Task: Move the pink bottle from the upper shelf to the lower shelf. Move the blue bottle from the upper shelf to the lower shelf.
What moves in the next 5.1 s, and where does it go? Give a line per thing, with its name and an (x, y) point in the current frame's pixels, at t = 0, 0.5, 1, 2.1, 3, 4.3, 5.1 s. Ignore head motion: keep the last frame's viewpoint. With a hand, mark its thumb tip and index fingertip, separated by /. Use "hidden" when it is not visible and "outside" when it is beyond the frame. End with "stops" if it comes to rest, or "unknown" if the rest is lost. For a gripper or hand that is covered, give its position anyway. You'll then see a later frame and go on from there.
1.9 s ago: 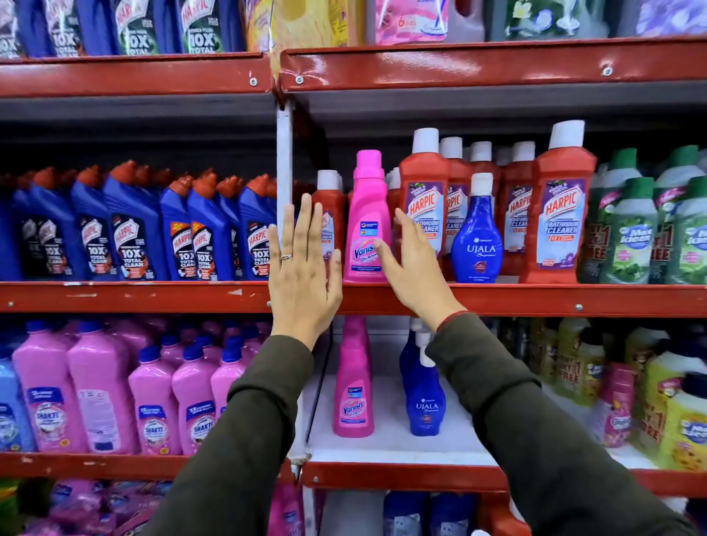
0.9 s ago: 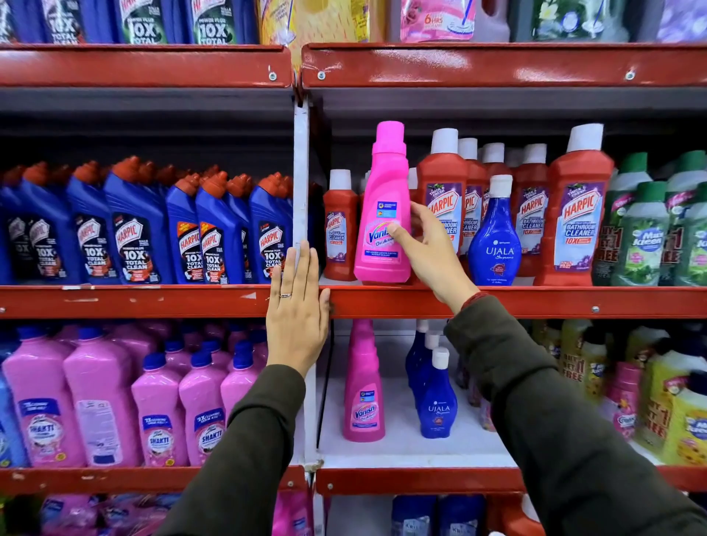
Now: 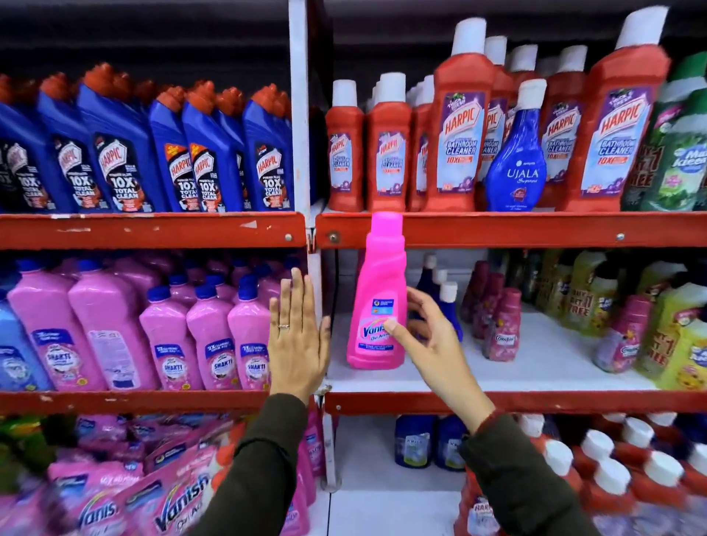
large pink Vanish bottle: (379, 294) (373, 327) (369, 333) (388, 336) stops
blue Ujala bottle: (519, 152) (519, 152) (519, 152) (519, 152) (527, 147) (465, 336) (458, 345)
left hand: (320, 312)/(299, 274) (330, 372)/(310, 341) (328, 373)/(306, 338) (399, 246)/(381, 200) (404, 215)/(387, 172) (391, 352)/(374, 314) (389, 369)/(372, 334)
right hand: (389, 320)/(396, 289) (380, 349)/(388, 325) (374, 356)/(383, 331) (494, 232)/(517, 201) (537, 158)/(542, 136) (474, 346)/(475, 320) (463, 355)/(463, 332)

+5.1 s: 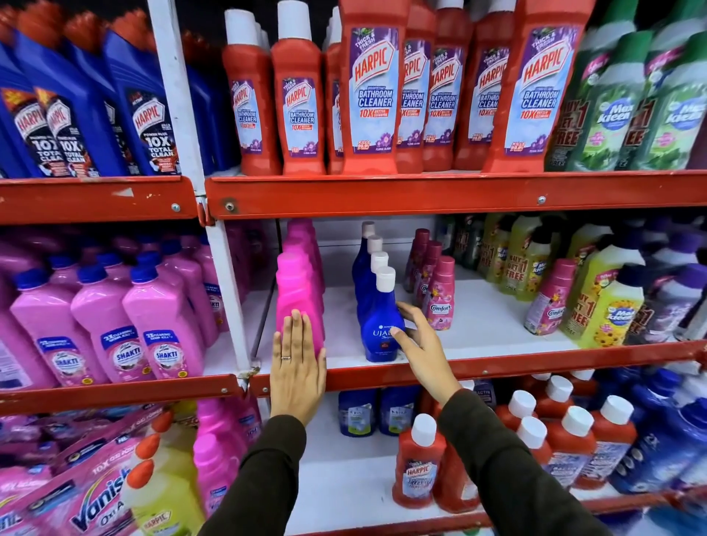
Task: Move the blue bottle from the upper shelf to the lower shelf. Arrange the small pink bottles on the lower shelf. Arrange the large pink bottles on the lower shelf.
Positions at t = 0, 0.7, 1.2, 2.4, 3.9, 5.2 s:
small pink Comfort bottle: (550, 296) (550, 296) (553, 292) (452, 316) stops
left hand: (317, 347)/(294, 312) (402, 336)/(387, 298) (402, 335)/(386, 299) (400, 335)/(386, 299) (449, 317)/(436, 311) (366, 324)/(372, 321)
right hand: (392, 328)/(393, 304) (464, 319)/(477, 293) (544, 292)/(580, 275) (441, 302)/(464, 288) (470, 315)/(452, 312) (412, 319)/(392, 320)

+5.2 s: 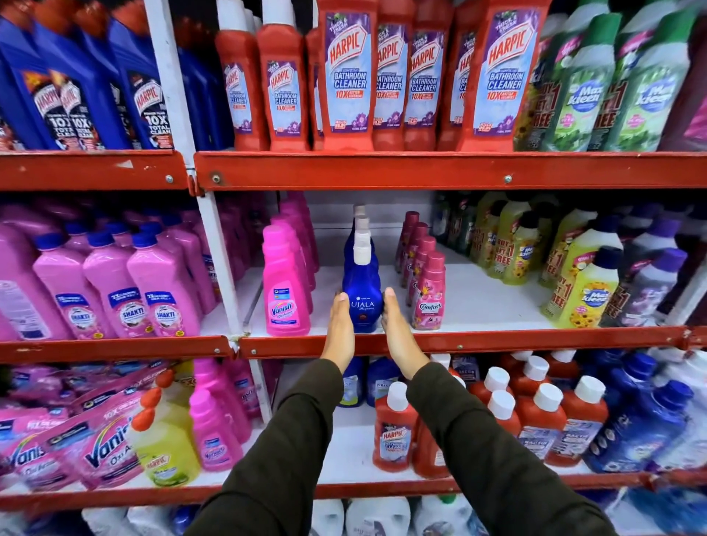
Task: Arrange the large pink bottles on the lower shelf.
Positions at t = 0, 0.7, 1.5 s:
left hand: (345, 295)/(355, 295) (302, 305)/(296, 282) (271, 300)/(265, 296)
right hand: (386, 291)/(368, 291) (376, 300)/(363, 293) (300, 306)/(294, 305)

